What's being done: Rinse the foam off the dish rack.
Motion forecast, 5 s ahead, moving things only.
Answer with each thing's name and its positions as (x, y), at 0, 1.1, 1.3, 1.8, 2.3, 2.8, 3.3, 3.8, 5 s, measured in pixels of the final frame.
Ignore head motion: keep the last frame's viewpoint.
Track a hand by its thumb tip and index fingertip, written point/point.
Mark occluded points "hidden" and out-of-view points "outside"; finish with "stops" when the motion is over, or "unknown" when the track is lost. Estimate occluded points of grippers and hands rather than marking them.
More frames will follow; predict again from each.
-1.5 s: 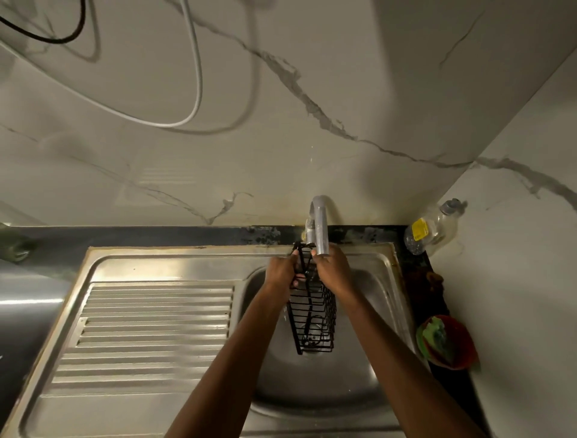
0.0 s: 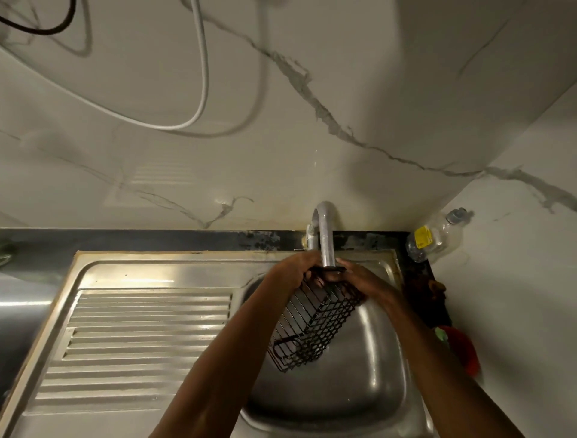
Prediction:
black wire dish rack: (314, 320) (323, 318) (336, 319) (322, 310) (325, 309) (328, 304) (328, 308) (339, 315) (325, 304)
left hand: (323, 258)/(322, 267) (339, 267)/(334, 285) (338, 264)/(332, 275) (329, 263)/(321, 261) (340, 257)/(327, 260) (322, 262)/(316, 263) (332, 268)/(326, 276) (345, 270)/(324, 282) (329, 266)/(321, 275)
right hand: (325, 276)/(329, 266) (353, 341)/(349, 339) (356, 338)/(350, 339) (337, 319)/(337, 325) (338, 321)/(339, 326) (334, 314)/(341, 326) (333, 322)/(338, 333) (361, 340)/(361, 342) (339, 317)/(345, 326)

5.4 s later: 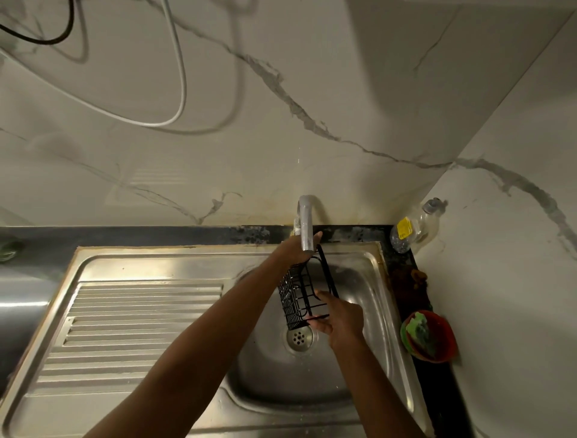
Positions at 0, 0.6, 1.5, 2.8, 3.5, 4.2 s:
black wire dish rack: (306, 289) (310, 296) (321, 291) (318, 292) (309, 302) (304, 291)
left hand: (323, 235)/(311, 252) (316, 255)/(309, 252) (318, 253)/(316, 262) (306, 245)/(308, 251) (279, 270)/(278, 288) (308, 250)/(309, 269)
right hand: (313, 293)/(321, 303) (322, 316)/(324, 319) (326, 296)/(333, 308) (340, 308)/(337, 314) (336, 320)/(332, 324) (305, 289)/(301, 274)

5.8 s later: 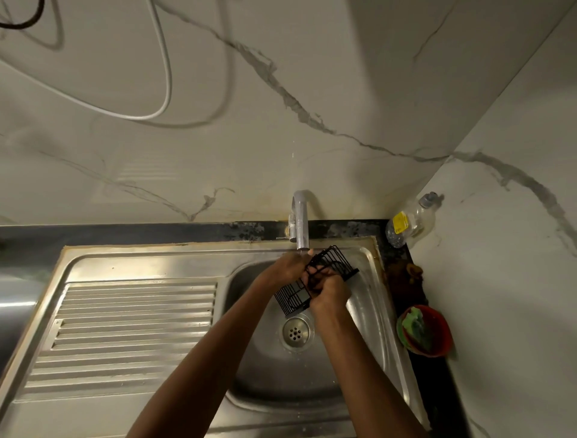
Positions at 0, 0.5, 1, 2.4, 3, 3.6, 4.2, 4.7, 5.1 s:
black wire dish rack: hidden (320, 278) (328, 289) (305, 279) (315, 287) (316, 297) (316, 298) (320, 291) (326, 295)

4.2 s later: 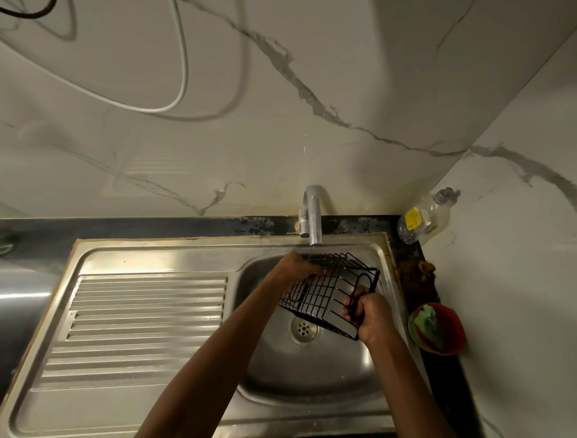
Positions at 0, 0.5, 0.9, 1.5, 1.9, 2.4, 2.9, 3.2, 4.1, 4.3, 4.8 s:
black wire dish rack: (328, 294) (332, 288) (339, 291) (335, 291) (334, 290) (335, 298) (338, 294) (345, 304) (330, 314) (330, 300) (335, 306)
left hand: (321, 270)/(320, 266) (318, 266)/(315, 265) (329, 262)/(320, 264) (321, 256)/(318, 263) (329, 249)/(329, 256) (339, 254)/(333, 263) (326, 248)/(336, 268) (346, 283)/(344, 276) (327, 272)/(317, 287) (317, 258)/(310, 286) (307, 271)/(308, 301)
right hand: (359, 318)/(355, 301) (362, 312)/(358, 295) (359, 317)/(356, 299) (358, 319)/(353, 299) (354, 308)/(351, 297) (344, 311)/(344, 305) (352, 297)/(342, 301) (361, 312)/(359, 305) (387, 260)/(364, 263) (362, 289)/(347, 283) (350, 327)/(347, 299)

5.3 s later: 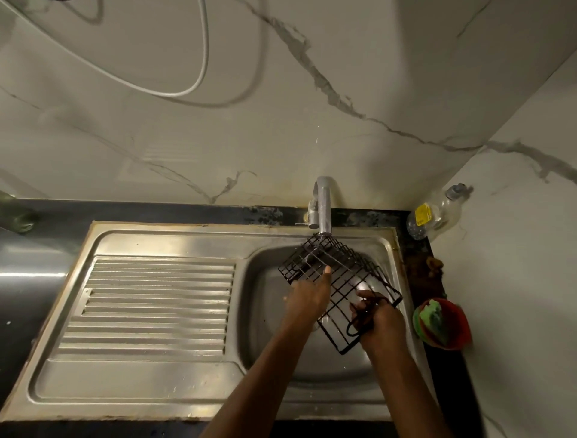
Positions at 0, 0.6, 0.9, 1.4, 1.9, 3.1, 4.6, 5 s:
black wire dish rack: (338, 290) (339, 299) (339, 301) (342, 312) (333, 277) (344, 269) (321, 296) (342, 297)
left hand: (322, 265)/(319, 288) (368, 270)/(337, 262) (362, 276)/(336, 266) (340, 253)/(339, 264) (336, 244)/(341, 263) (340, 240)/(330, 250) (347, 248)/(338, 255) (319, 238)/(320, 246)
right hand: (366, 303)/(360, 295) (360, 298)/(348, 296) (355, 297)/(348, 297) (356, 317)/(349, 303) (343, 266)/(335, 260) (351, 268)/(356, 259) (333, 296)/(322, 280) (377, 307)/(374, 303)

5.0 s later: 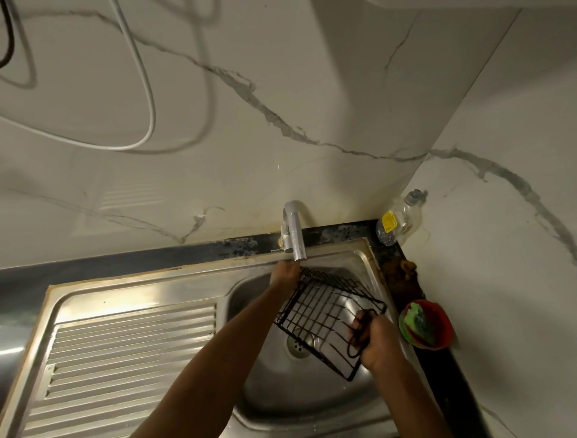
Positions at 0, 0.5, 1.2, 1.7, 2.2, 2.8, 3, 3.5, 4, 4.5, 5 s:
black wire dish rack: (328, 319) (324, 305) (271, 308) (236, 324) (262, 315) (242, 320) (240, 325) (288, 319) (317, 315) (296, 317) (302, 305)
left hand: (297, 262)/(299, 270) (276, 268)/(285, 287) (216, 296)/(228, 311) (177, 315)/(175, 341) (208, 298)/(209, 318) (188, 306)/(183, 323) (189, 307)/(188, 319) (275, 260)/(275, 273) (313, 242)/(310, 252) (280, 249)/(289, 262) (304, 257)/(306, 262)
right hand: (363, 322)/(359, 319) (365, 306)/(376, 319) (319, 277)/(307, 277) (267, 273)/(268, 283) (302, 264)/(301, 280) (284, 253)/(287, 257) (289, 268)/(287, 267) (291, 258)/(288, 267) (354, 269)/(357, 279) (325, 276)/(306, 290) (311, 274)/(304, 271)

